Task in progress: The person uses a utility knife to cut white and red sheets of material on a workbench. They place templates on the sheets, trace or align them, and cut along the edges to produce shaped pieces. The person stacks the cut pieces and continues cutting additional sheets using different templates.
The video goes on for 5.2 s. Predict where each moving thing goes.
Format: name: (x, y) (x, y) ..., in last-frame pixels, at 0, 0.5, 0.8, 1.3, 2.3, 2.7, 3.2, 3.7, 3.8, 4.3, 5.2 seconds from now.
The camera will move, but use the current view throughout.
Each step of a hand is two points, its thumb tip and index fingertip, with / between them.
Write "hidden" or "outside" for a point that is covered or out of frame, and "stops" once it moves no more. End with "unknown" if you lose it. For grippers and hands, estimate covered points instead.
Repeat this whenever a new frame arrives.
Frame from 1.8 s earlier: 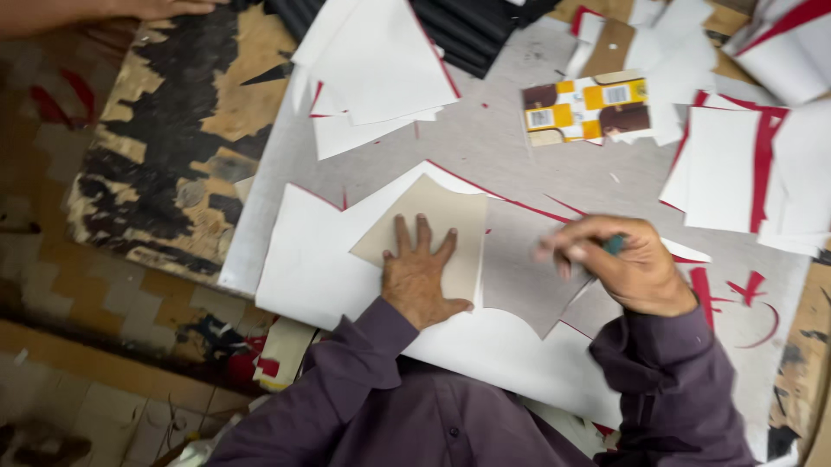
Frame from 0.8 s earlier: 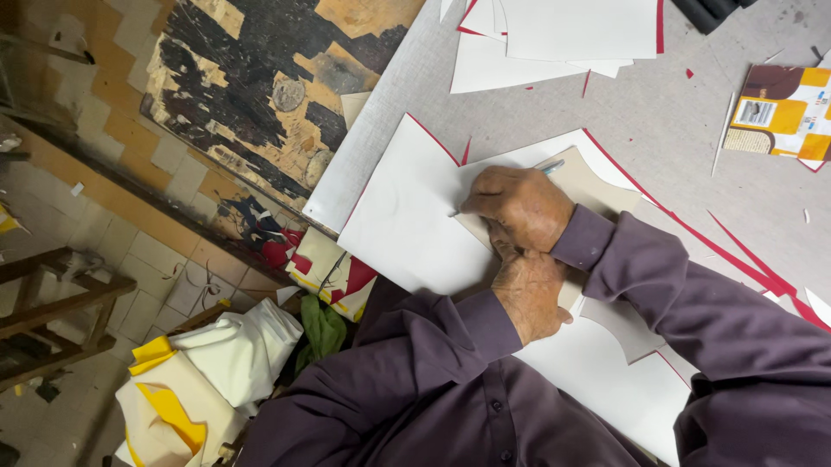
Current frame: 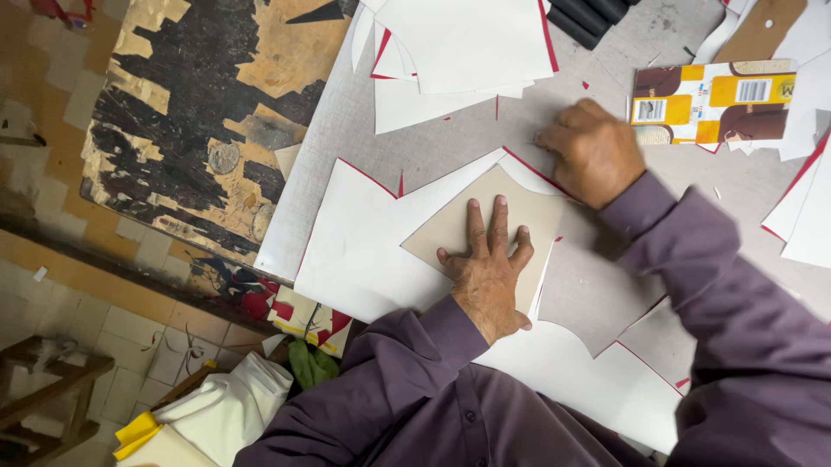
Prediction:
beige cardboard template: (487, 236) (487, 236) (487, 236) (487, 236) (487, 236) (487, 236) (487, 236) (487, 236) (487, 236) (487, 236) (508, 250)
teal utility knife: (507, 198) (541, 204) (585, 212) (621, 208) (546, 282) (520, 358) (536, 378) (446, 295) (446, 295) (494, 325) (552, 298)
left hand: (522, 325)/(523, 226) (521, 329)/(519, 219) (525, 329)/(522, 217) (524, 331)/(524, 218) (491, 313)/(544, 222) (488, 313)/(540, 223) (469, 286)/(535, 223) (455, 219)/(529, 216) (456, 218)/(530, 217) (432, 236)/(526, 223) (452, 265)/(459, 201)
right hand: (556, 151)/(539, 141) (518, 183)/(516, 173) (551, 205)/(541, 192) (585, 207)/(576, 202) (541, 271)/(548, 256) (518, 343)/(523, 335) (527, 362)/(533, 346) (422, 276)/(415, 260) (421, 276)/(412, 256) (465, 313)/(459, 287) (524, 284)/(539, 273)

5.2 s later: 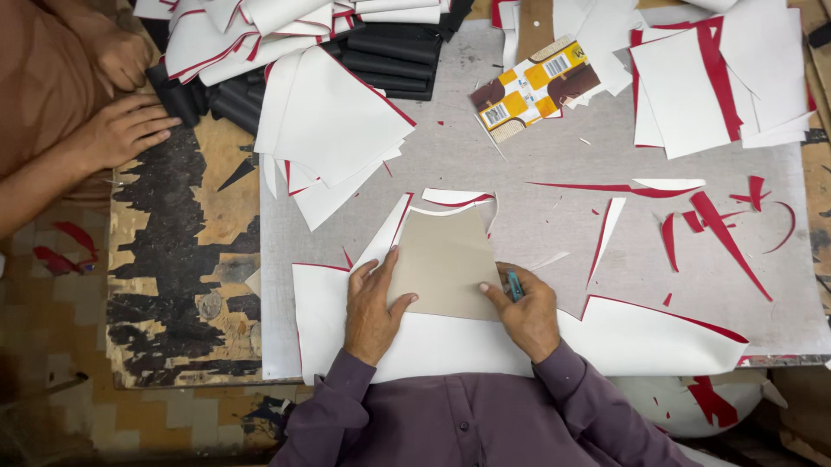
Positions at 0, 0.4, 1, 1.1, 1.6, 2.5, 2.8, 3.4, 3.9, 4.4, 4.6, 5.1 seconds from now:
beige cardboard template: (444, 263) (547, 225) (578, 168) stops
teal utility knife: (514, 284) (640, 251) (492, 225) (481, 230) (501, 235) (545, 245) (537, 250) (577, 229) (478, 275) (505, 267) (513, 279) (565, 213)
white red-backed cut panel: hidden (446, 262) (443, 263) (446, 267) (536, 194) (508, 224) (502, 226) (538, 196) (423, 244) (442, 257) (433, 256) (454, 273)
bunch of white red-backed panels: (331, 117) (331, 117) (331, 117) (331, 117) (331, 117) (344, 113) (349, 123) (347, 145) (358, 255) (418, 265) (413, 264) (449, 283)
stack of white red-backed panels: hidden hidden hidden hidden hidden hidden hidden (252, 97) (252, 97) (252, 97) (318, 122) (321, 122)
left hand: (420, 299)/(395, 247) (434, 304)/(393, 252) (435, 303)/(385, 248) (436, 304)/(386, 248) (385, 242)/(346, 208) (312, 133)/(289, 107) (310, 127)/(306, 117) (345, 147)/(349, 138) (379, 239)/(380, 236) (398, 231)/(411, 209) (315, 118)/(259, 95) (314, 109)/(292, 100)
right hand: (485, 284)/(494, 270) (602, 234)/(600, 235) (446, 249)/(474, 205) (445, 257)/(469, 221) (530, 195)/(542, 180) (503, 225)/(515, 202) (499, 231)/(508, 208) (537, 203)/(549, 186) (455, 289)/(421, 267) (487, 265)/(462, 243) (515, 271)/(479, 254) (508, 245)/(476, 232)

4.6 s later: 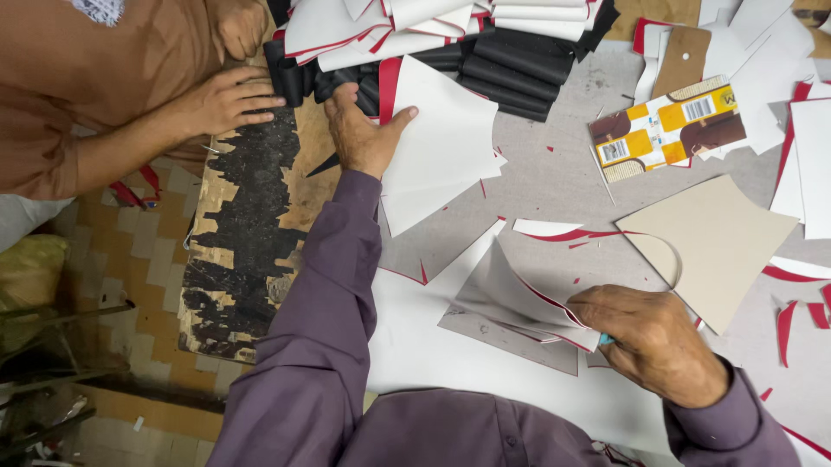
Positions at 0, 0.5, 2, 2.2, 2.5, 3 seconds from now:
teal utility knife: (602, 339) (691, 289) (519, 188) stops
white red-backed cut panel: (526, 298) (555, 330) (437, 206) (437, 206) (435, 207) (431, 205)
bunch of white red-backed panels: (513, 311) (562, 350) (388, 194) stops
steel drinking cup: hidden hidden (649, 50) (645, 49) (651, 79) (632, 406)
left hand: (420, 120)/(369, 87) (427, 115)/(409, 103) (403, 203)/(389, 180) stops
right hand: (616, 338)/(581, 312) (626, 317)/(588, 291) (588, 60)/(707, 28) (595, 47)/(677, 26) (598, 88)/(667, 57) (588, 407)/(652, 348)

